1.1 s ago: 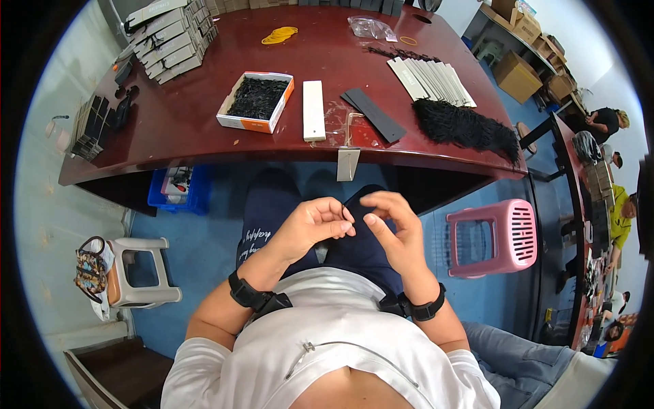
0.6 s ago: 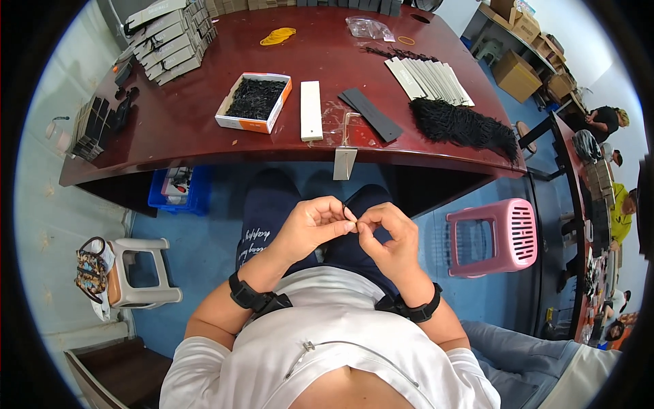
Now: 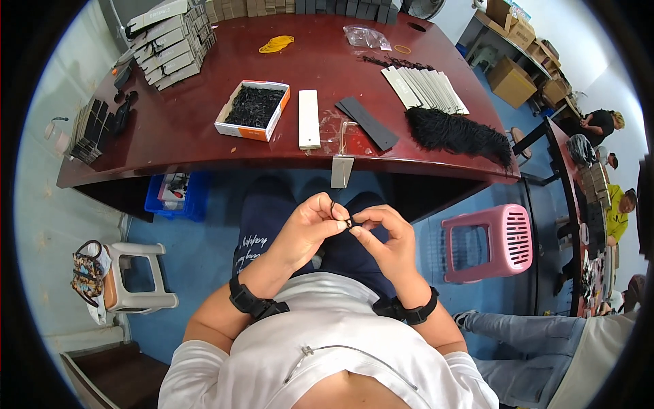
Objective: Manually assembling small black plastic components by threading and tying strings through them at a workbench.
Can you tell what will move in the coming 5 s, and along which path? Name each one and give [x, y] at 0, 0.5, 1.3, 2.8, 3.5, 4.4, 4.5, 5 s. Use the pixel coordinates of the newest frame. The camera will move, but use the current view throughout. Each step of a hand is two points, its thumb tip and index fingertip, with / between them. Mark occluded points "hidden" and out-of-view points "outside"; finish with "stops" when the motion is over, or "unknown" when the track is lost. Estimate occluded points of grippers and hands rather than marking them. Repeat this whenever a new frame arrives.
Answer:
left hand: [342, 223]/[331, 217] [342, 225]/[332, 221] [338, 229]/[328, 222] [347, 232]/[334, 228] [346, 233]/[344, 227] [332, 179]/[337, 184] [332, 183]/[335, 188] [335, 178]/[344, 170]
right hand: [355, 230]/[361, 218] [350, 231]/[352, 223] [350, 236]/[353, 228] [356, 227]/[356, 227] [347, 233]/[342, 224] [367, 225]/[363, 218] [364, 230]/[360, 222] [364, 254]/[359, 246]

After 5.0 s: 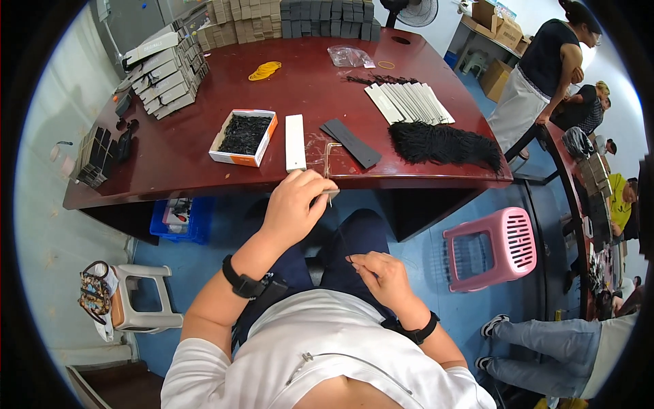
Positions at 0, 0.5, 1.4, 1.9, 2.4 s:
black string with plastic fastener: [340, 235] [348, 254] [348, 241] [348, 248] [321, 225]
white rectangular paper hang tag: [331, 194] [344, 248] [341, 263] [347, 266] [353, 268]
left hand: [323, 196]/[331, 188] [334, 209]/[334, 217] [334, 240]/[349, 232] [342, 251]/[353, 249] [299, 199]/[304, 196]
right hand: [357, 267]/[352, 259] [358, 270]/[354, 262] [362, 252]/[358, 245] [358, 254]/[362, 235] [350, 269]/[342, 270]

